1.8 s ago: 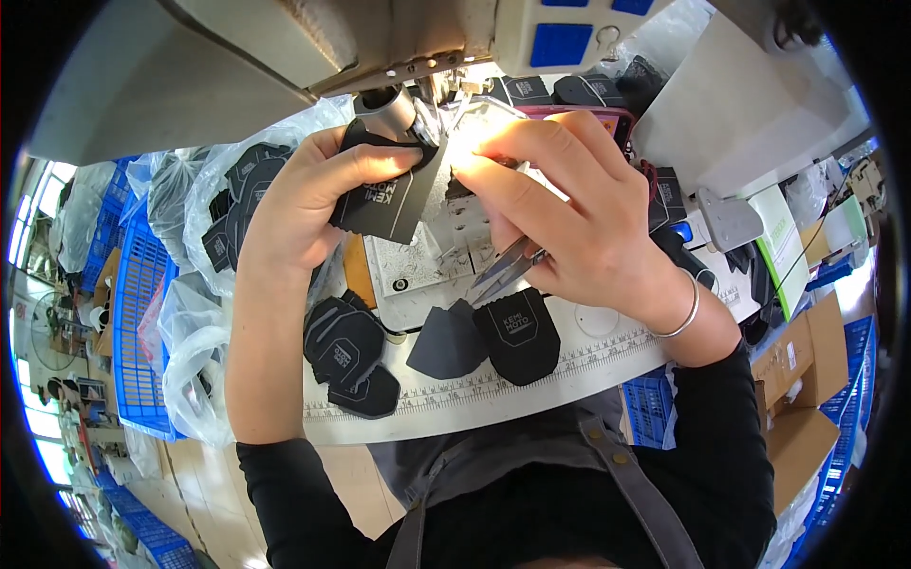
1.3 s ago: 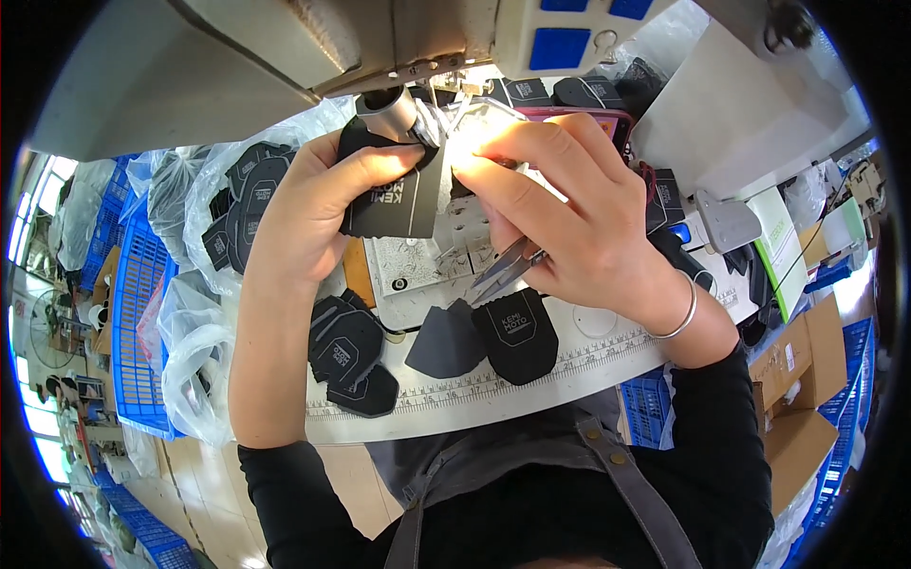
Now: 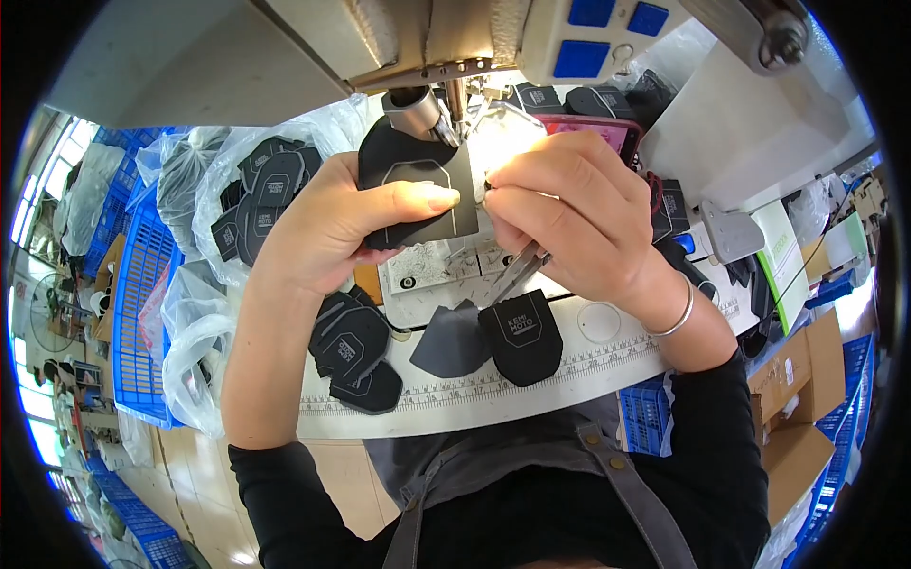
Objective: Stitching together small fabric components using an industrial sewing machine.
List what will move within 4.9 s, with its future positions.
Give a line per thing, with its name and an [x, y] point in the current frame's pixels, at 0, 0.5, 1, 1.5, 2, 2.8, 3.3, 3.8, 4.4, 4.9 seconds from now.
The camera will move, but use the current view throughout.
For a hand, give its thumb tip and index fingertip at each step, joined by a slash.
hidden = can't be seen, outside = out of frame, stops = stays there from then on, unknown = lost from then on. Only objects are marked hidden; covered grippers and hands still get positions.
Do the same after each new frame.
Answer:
black logo fabric piece with backing: [416, 179] [417, 179] [409, 157] [407, 153] [404, 154] stops
metal thread snips: [520, 270] [513, 272] [505, 268] [508, 256] [501, 262] [565, 280] [714, 228] [714, 230] [571, 257] [514, 244]
left hand: [443, 194]/[443, 185] [448, 191]/[442, 194] [431, 149]/[434, 156] [420, 135]/[424, 138] [418, 136]/[421, 137] [419, 135]/[426, 126] [414, 140]/[418, 138] [421, 145]/[421, 150] [423, 138]/[428, 135] [422, 135]/[427, 124]
right hand: [517, 204]/[517, 190] [520, 210]/[514, 198] [513, 205]/[510, 188] [512, 190]/[501, 164] [509, 199]/[498, 165] [560, 218]/[541, 177] [702, 219]/[719, 231] [702, 223]/[719, 232] [551, 200]/[542, 177] [513, 202]/[497, 176]

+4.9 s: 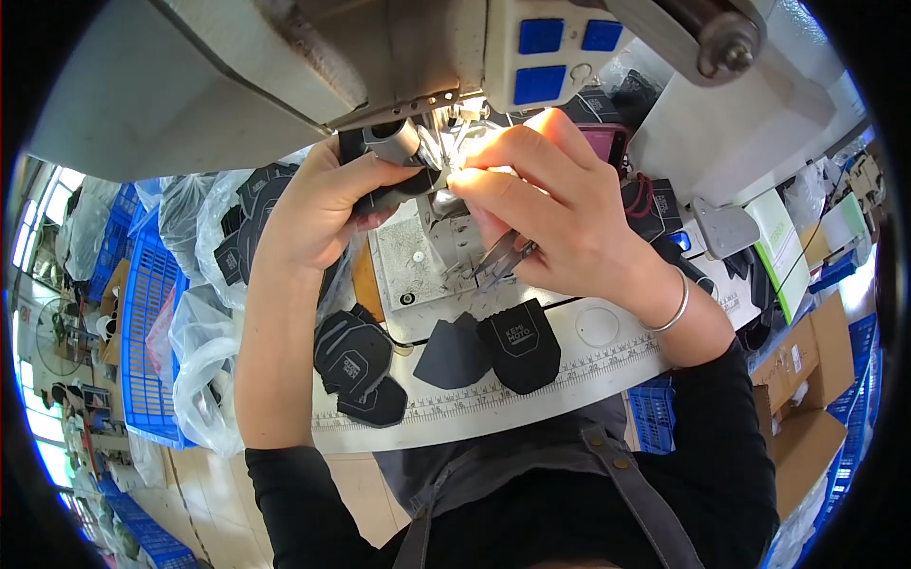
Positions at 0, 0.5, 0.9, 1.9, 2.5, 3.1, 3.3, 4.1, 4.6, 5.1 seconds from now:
black logo fabric piece with backing: [390, 182] [384, 164] [369, 156] [371, 149] [482, 404] [478, 379] [475, 383] [498, 380] [251, 285] [247, 219]
metal thread snips: [504, 257] [510, 259] [523, 257] [520, 259] [556, 389] [594, 344] [581, 347] [574, 329] [609, 331] [590, 347]
left hand: [409, 157]/[413, 145] [402, 165]/[412, 172] [407, 167]/[420, 176] [406, 159]/[416, 171] [454, 380]/[457, 339] [460, 382]/[481, 355] [450, 389]/[486, 356] [463, 384]/[498, 359] [252, 290]/[243, 264] [249, 222]/[227, 196]
right hand: [502, 215]/[482, 194] [508, 210]/[489, 189] [519, 211]/[498, 192] [516, 218]/[499, 194] [519, 407]/[528, 395] [564, 374]/[570, 315] [563, 367]/[567, 319] [566, 344]/[567, 310] [593, 343]/[595, 314] [580, 363]/[578, 330]

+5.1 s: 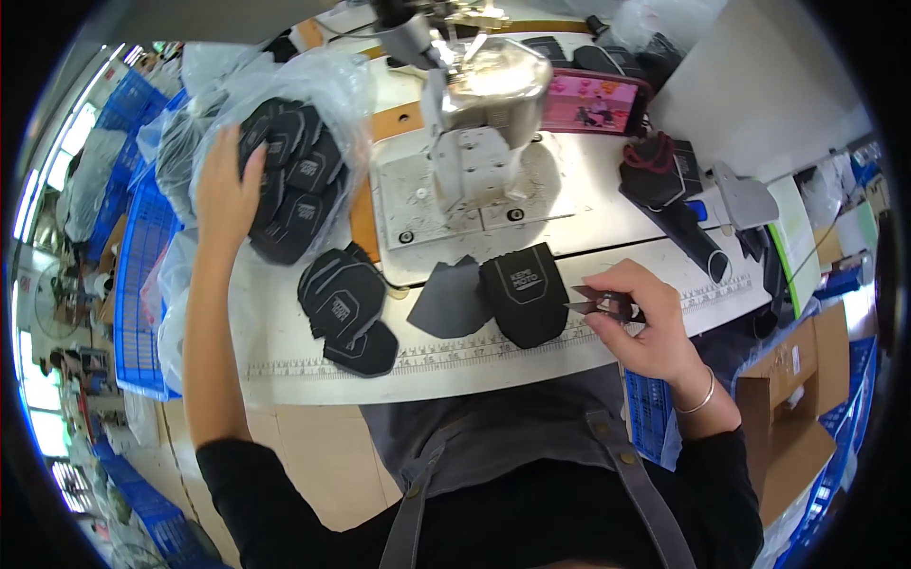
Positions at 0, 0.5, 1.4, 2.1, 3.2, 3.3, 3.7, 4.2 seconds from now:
black logo fabric piece with backing: [253, 145] [287, 133] stops
metal thread snips: [605, 303] [567, 292] [573, 288] [572, 380] [633, 328] [639, 320] [634, 310] [625, 307]
black logo fabric piece: [525, 293] [525, 293] [530, 295] [486, 385] [518, 314] [525, 304] [524, 294] [512, 297]
gray fabric backing piece: [448, 299] [448, 299] [439, 289] [482, 346] hidden hidden [571, 277] [554, 267]
left hand: [255, 150]/[235, 124] [379, 334]/[344, 282] [443, 302]/[425, 246] [476, 360]/[470, 333] [536, 325]/[515, 311] [545, 308]/[528, 291] [524, 278]/[508, 264] [501, 280]/[490, 271]
right hand: [593, 320]/[594, 281] [548, 313]/[557, 249] [562, 292]/[564, 266] [544, 380]/[529, 351] [562, 340]/[591, 331] [570, 333]/[596, 326] [564, 322]/[589, 317] [559, 304]/[577, 309]

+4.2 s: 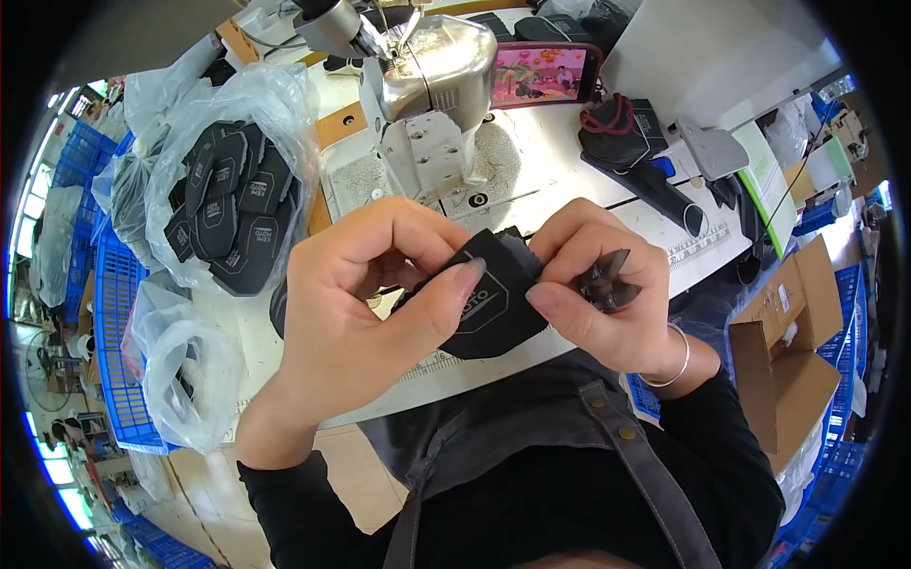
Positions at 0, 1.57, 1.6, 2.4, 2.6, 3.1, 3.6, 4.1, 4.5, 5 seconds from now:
metal thread snips: [605, 282] [582, 285] [582, 285] [498, 126] [492, 113] [491, 123] [490, 123] [488, 119] [498, 103] [496, 102]
black logo fabric piece: [481, 294] [480, 307] [479, 306] [379, 169] [366, 150] [369, 146] [365, 145] [359, 141] [357, 131] [356, 134]
left hand: [466, 280]/[452, 273] [462, 293]/[440, 288] [461, 291]/[443, 287] [374, 115]/[389, 120] [369, 86]/[389, 91] [371, 87]/[387, 77] [356, 89]/[369, 80] [351, 92]/[366, 85] [367, 120]/[388, 122] [381, 132]/[394, 124]
right hand: [533, 291]/[554, 293] [518, 305]/[535, 287] [516, 307]/[533, 289] [437, 160]/[457, 182] [422, 141]/[461, 182] [425, 145]/[448, 167] [422, 142]/[437, 164] [419, 135]/[454, 176] [431, 127]/[434, 153] [425, 140]/[440, 159]

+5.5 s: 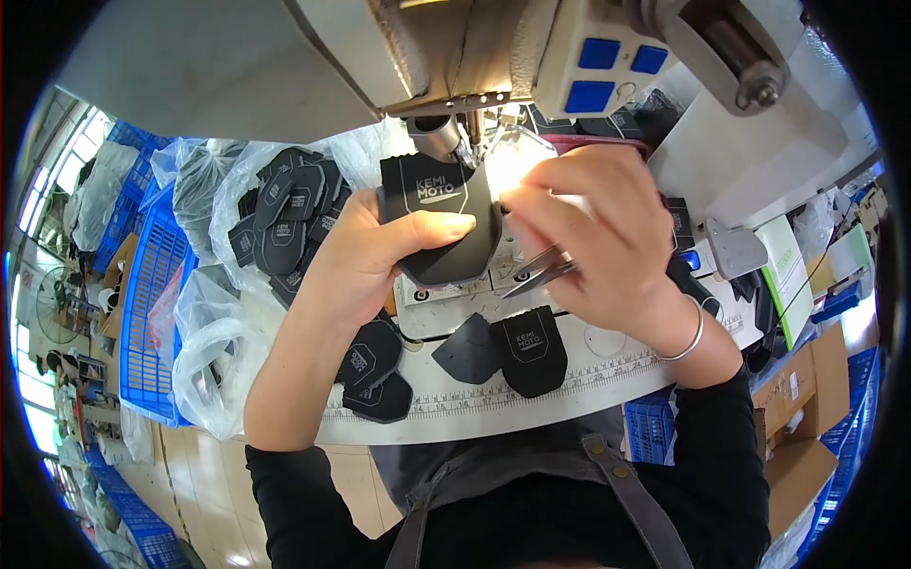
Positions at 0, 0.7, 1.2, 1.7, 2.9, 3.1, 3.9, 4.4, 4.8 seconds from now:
metal thread snips: [541, 270] [523, 274] [521, 272] [527, 266] [725, 237] [726, 238] [595, 285] [535, 275] [534, 278]
black logo fabric piece: [440, 218] [439, 213] [438, 209] [436, 203] [431, 198] [431, 200] [432, 207] [430, 196] [429, 190]
left hand: [455, 223]/[467, 204] [452, 217]/[466, 194] [452, 209]/[464, 187] [447, 203]/[462, 177] [444, 196]/[450, 175] [441, 201]/[452, 176] [446, 211]/[454, 182] [444, 193]/[455, 174] [438, 187]/[450, 172]
right hand: [534, 215]/[528, 199] [534, 228]/[521, 197] [531, 228]/[509, 192] [535, 225]/[520, 193] [711, 228]/[728, 241] [712, 227]/[728, 242] [570, 224]/[574, 205] [536, 225]/[521, 197] [531, 221]/[508, 197]

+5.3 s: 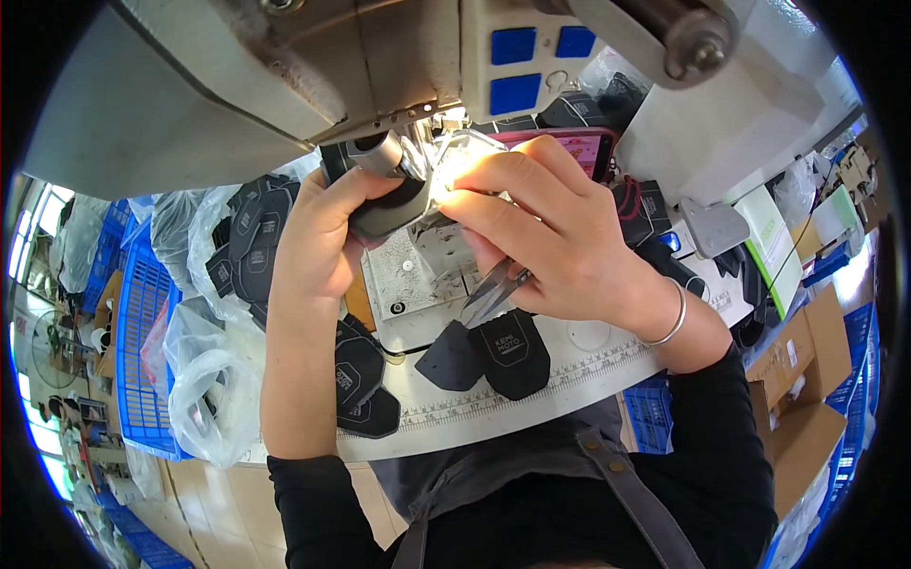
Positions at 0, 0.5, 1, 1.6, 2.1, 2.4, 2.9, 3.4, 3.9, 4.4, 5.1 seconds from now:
metal thread snips: [495, 289] [504, 285] [504, 287] [507, 285] [504, 289] [503, 289] [506, 287] [503, 289] [547, 287] [506, 238] [486, 301]
black logo fabric piece: [379, 192] [371, 200] [367, 188] [363, 201] [365, 209] [358, 194] [354, 188] [350, 213] [371, 224] [394, 233] [387, 218]
left hand: [384, 174]/[391, 156] [398, 200]/[403, 194] [379, 181]/[391, 179] [388, 203]/[404, 196] [390, 216]/[407, 213] [398, 199]/[403, 195] [389, 189]/[409, 182] [402, 207]/[402, 205] [292, 180]/[341, 182] [401, 214]/[415, 207] [397, 196]/[408, 183]
right hand: [501, 238]/[473, 205] [502, 239]/[477, 207] [502, 237]/[474, 207] [502, 232]/[477, 203] [503, 235]/[476, 208] [502, 237]/[474, 208] [497, 231]/[474, 206] [503, 233]/[476, 206] [506, 237]/[492, 228] [449, 243]/[468, 283] [491, 234]/[476, 206]

